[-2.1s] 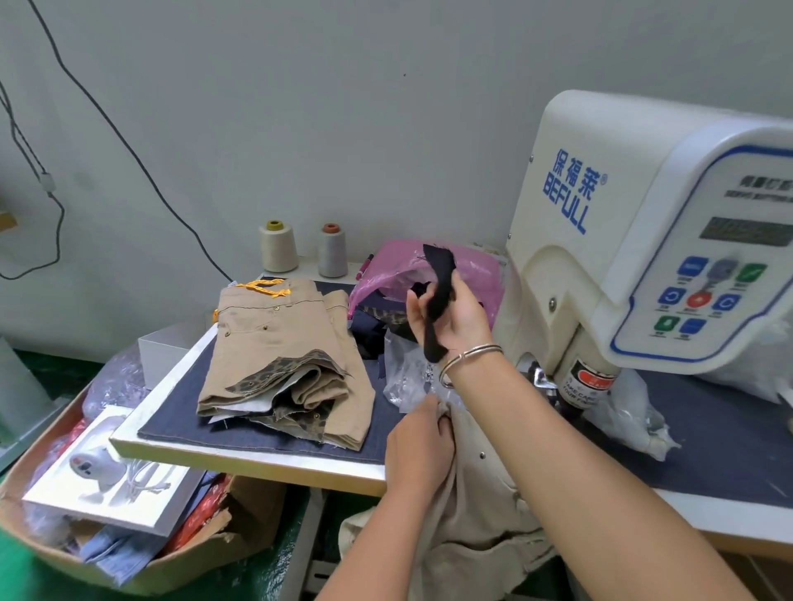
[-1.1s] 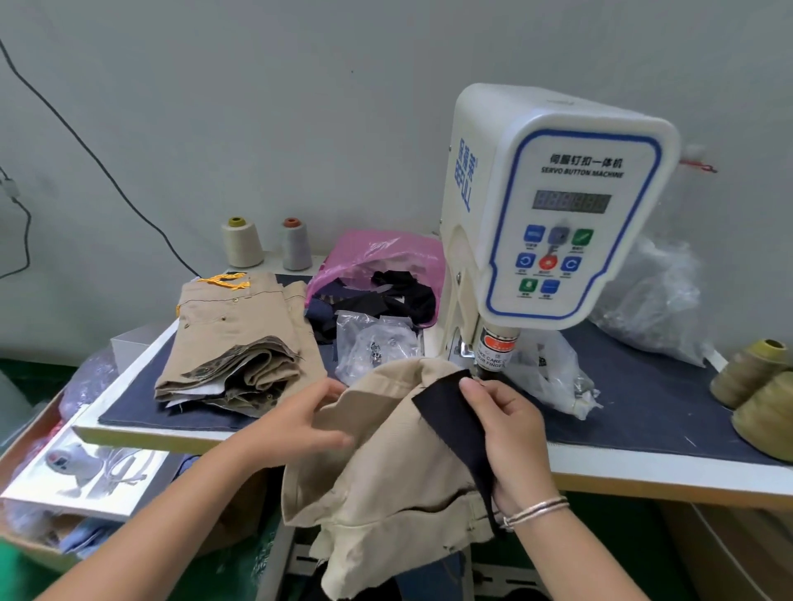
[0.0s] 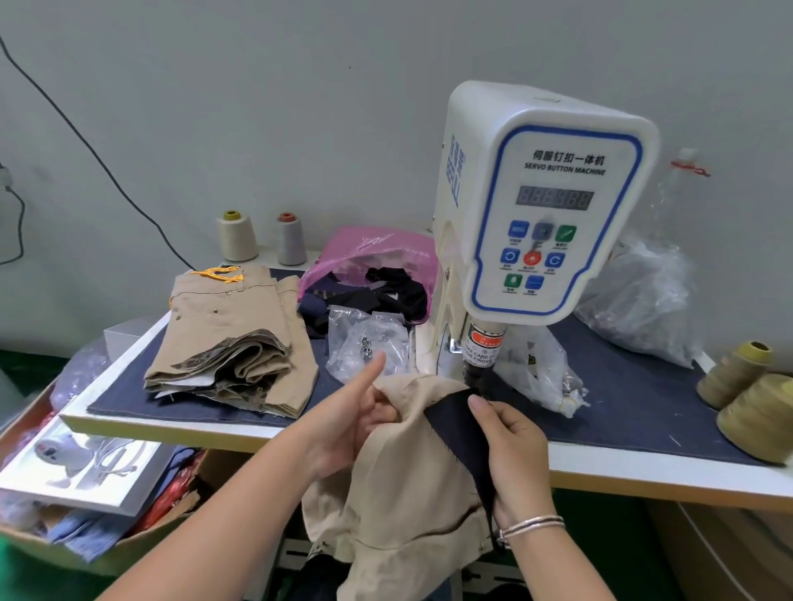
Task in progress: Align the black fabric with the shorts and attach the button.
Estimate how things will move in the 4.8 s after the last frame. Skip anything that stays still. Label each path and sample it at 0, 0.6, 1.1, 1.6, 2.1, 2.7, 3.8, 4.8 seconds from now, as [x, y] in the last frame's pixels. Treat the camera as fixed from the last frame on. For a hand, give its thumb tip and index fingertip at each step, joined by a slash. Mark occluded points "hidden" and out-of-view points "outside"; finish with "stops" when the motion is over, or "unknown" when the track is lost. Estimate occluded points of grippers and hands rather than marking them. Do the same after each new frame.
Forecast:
black fabric piece: [461, 432] [433, 391] [426, 452] [431, 454] [430, 504] [454, 460] [446, 421] [433, 408]
beige shorts: [403, 496] [407, 519] [396, 531] [419, 539] [446, 562] [442, 532] [433, 499] [426, 489]
left hand: [394, 353]/[403, 404] [426, 377]/[451, 404] [435, 406]/[444, 416] [442, 414]/[456, 440] [429, 502]/[433, 498] [416, 447]/[382, 450] [397, 410]/[384, 424] [386, 394]/[376, 406]
right hand: [469, 396]/[461, 410] [418, 407]/[423, 410] [439, 410]/[433, 370] [446, 404]/[457, 409] [420, 440]/[402, 413] [479, 439]/[493, 463] [485, 411]/[472, 400] [476, 402]/[487, 398]

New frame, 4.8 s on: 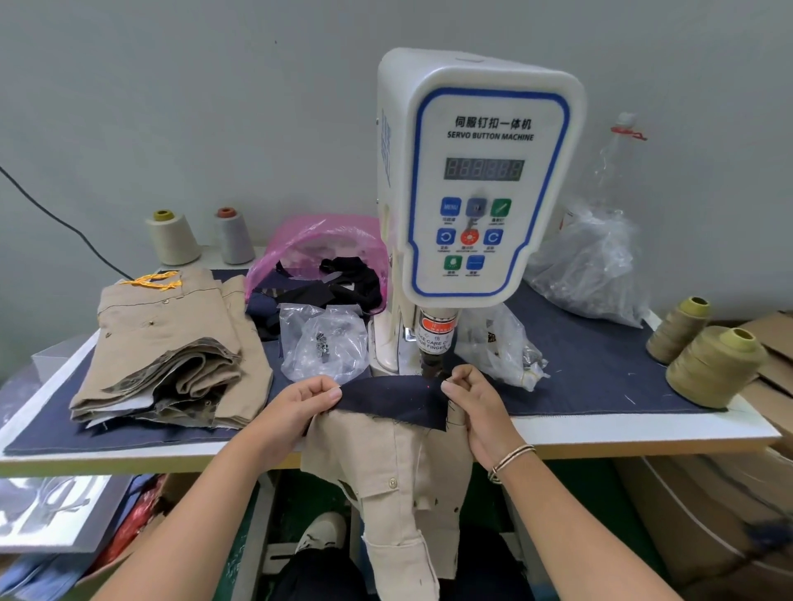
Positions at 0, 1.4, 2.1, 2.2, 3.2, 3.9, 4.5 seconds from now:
black fabric piece: [395, 399] [418, 422] [438, 435] [438, 434] [436, 435] [418, 430] [454, 431]
beige shorts: [394, 483] [401, 491] [408, 486] [407, 486] [406, 491] [398, 488] [388, 507]
left hand: [343, 392]/[336, 405] [361, 406]/[361, 417] [391, 407]/[389, 415] [391, 405]/[389, 414] [391, 403]/[389, 414] [391, 402]/[389, 411] [366, 407]/[370, 406]
right hand: [439, 388]/[449, 383] [463, 406]/[471, 403] [498, 330]/[492, 343] [496, 333]/[492, 336] [471, 358]/[475, 365] [426, 385]/[427, 386] [336, 380]/[315, 379]

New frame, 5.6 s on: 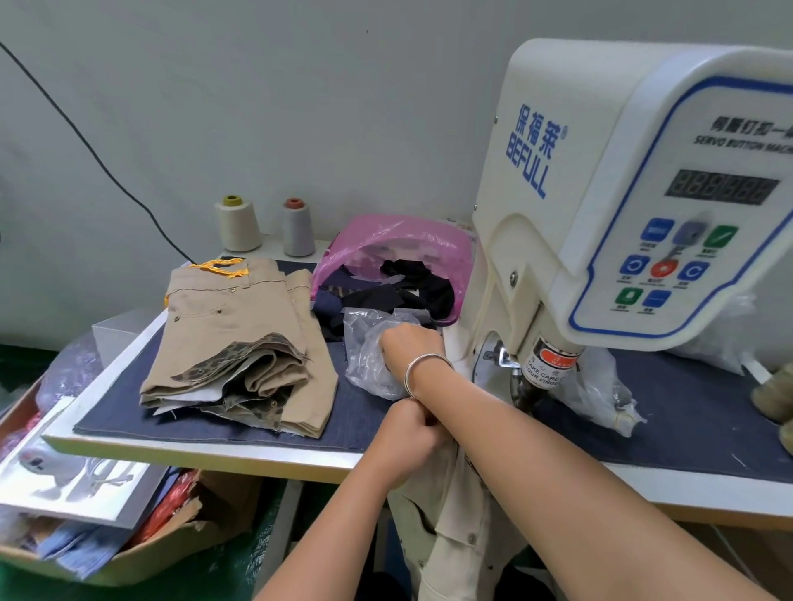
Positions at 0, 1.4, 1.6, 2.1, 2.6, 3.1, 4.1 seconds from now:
beige shorts: [456, 520] [454, 531] [455, 530] [452, 529] [440, 529] stops
left hand: [444, 431]/[448, 427] [443, 435]/[451, 430] [442, 435]/[446, 431] [447, 438]/[450, 436] [452, 427]/[471, 419] [447, 423]/[464, 416] [453, 422]/[472, 406]
right hand: [400, 346]/[391, 342] [418, 350]/[405, 346] [418, 348]/[403, 343] [409, 348]/[397, 349] [432, 385]/[430, 392] [432, 393]/[429, 392] [441, 397]/[437, 395]

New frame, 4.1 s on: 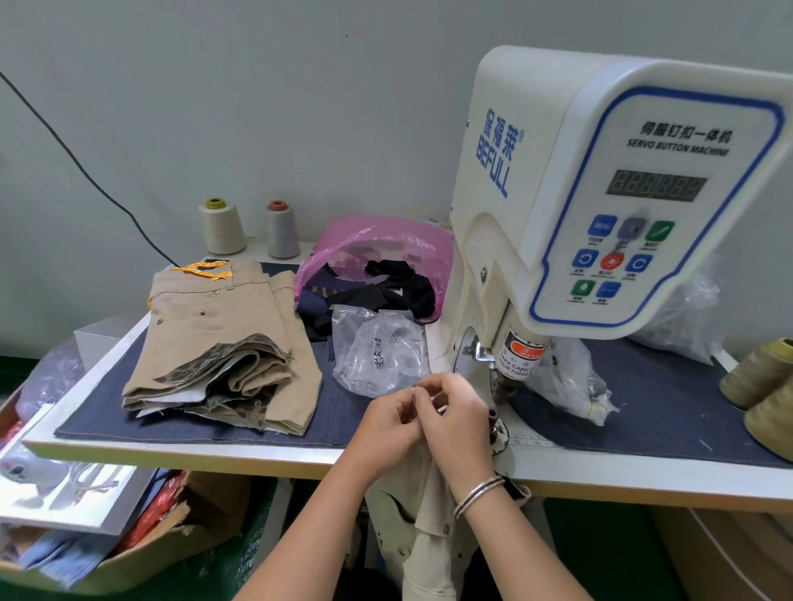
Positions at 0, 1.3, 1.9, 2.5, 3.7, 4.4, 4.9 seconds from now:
black fabric piece: [512, 489] [472, 470] [484, 472] [510, 434] [521, 442] [465, 465] [464, 465]
beige shorts: [419, 520] [430, 517] [437, 531] [499, 525] [490, 522] [432, 518] [429, 519]
left hand: [434, 416]/[451, 399] [442, 420]/[439, 423] [473, 447]/[470, 447] [470, 426]/[454, 438] [468, 423]/[460, 433] [427, 416]/[423, 424] [425, 414]/[421, 424]
right hand: [421, 392]/[417, 390] [493, 410]/[498, 416] [490, 461]/[479, 435] [517, 413]/[508, 421] [533, 425]/[526, 426] [547, 359]/[544, 363] [547, 365]/[546, 366]

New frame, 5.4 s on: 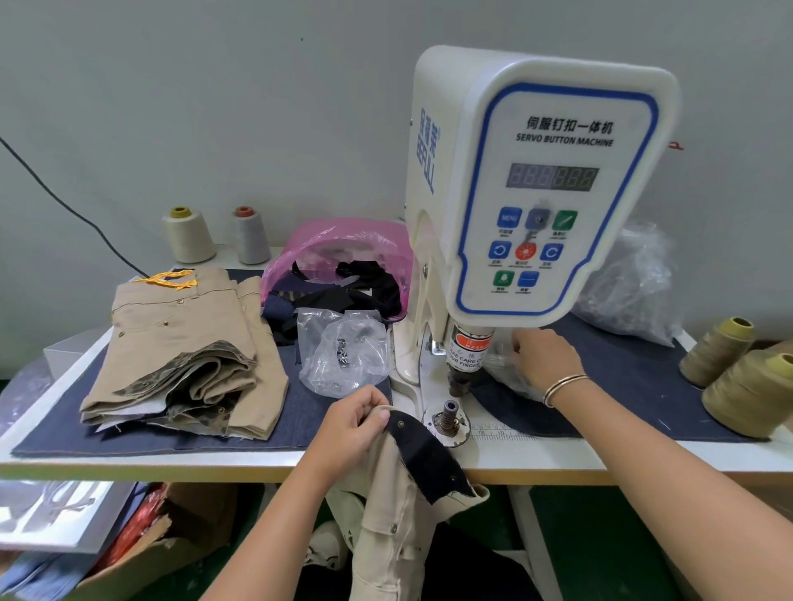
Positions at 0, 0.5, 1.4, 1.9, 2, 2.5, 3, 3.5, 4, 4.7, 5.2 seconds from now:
beige shorts: [392, 514] [392, 515] [380, 535] [376, 507] [379, 505] stops
right hand: [519, 344]/[520, 354] [456, 399]/[452, 414] [390, 394]/[366, 405] [366, 344]/[355, 344] [362, 345]/[351, 345] [350, 346]/[340, 343] [355, 346]/[344, 341] [347, 350]/[345, 351] [364, 352]/[353, 346] [347, 350]/[339, 341] [343, 349]/[341, 355]

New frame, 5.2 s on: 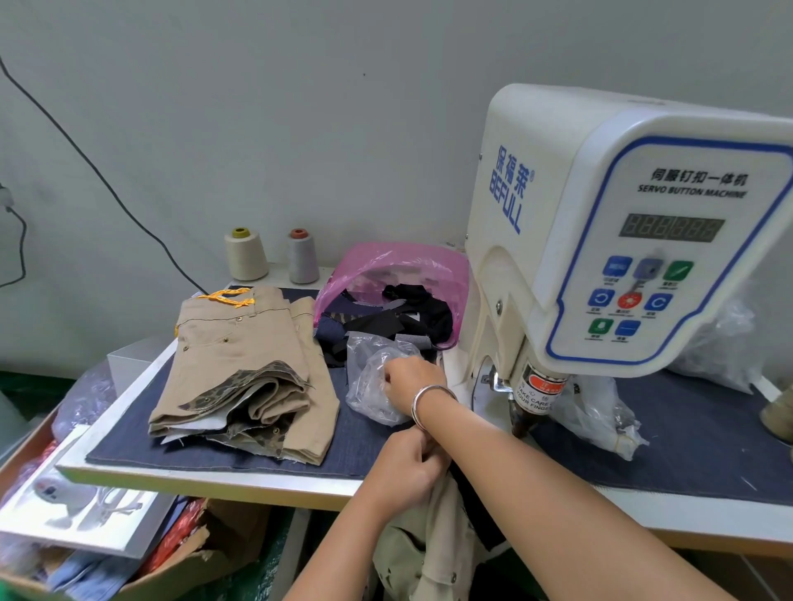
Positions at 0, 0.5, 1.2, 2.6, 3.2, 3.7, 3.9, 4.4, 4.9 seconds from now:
black fabric piece: [477, 511] [476, 511] [477, 513] [484, 500] [483, 500] [482, 501] [483, 501] [484, 501] [473, 526]
small metal button part: hidden hidden hidden [528, 434] [511, 438] [512, 442] [512, 444] [513, 443] hidden
right hand: [393, 374]/[389, 381] [392, 369]/[386, 369] [404, 372]/[392, 365] [526, 440]/[521, 432] [508, 443]/[506, 442] [519, 452]/[511, 439] [521, 452]/[515, 441] [526, 455]/[515, 440] [395, 354]/[378, 337]

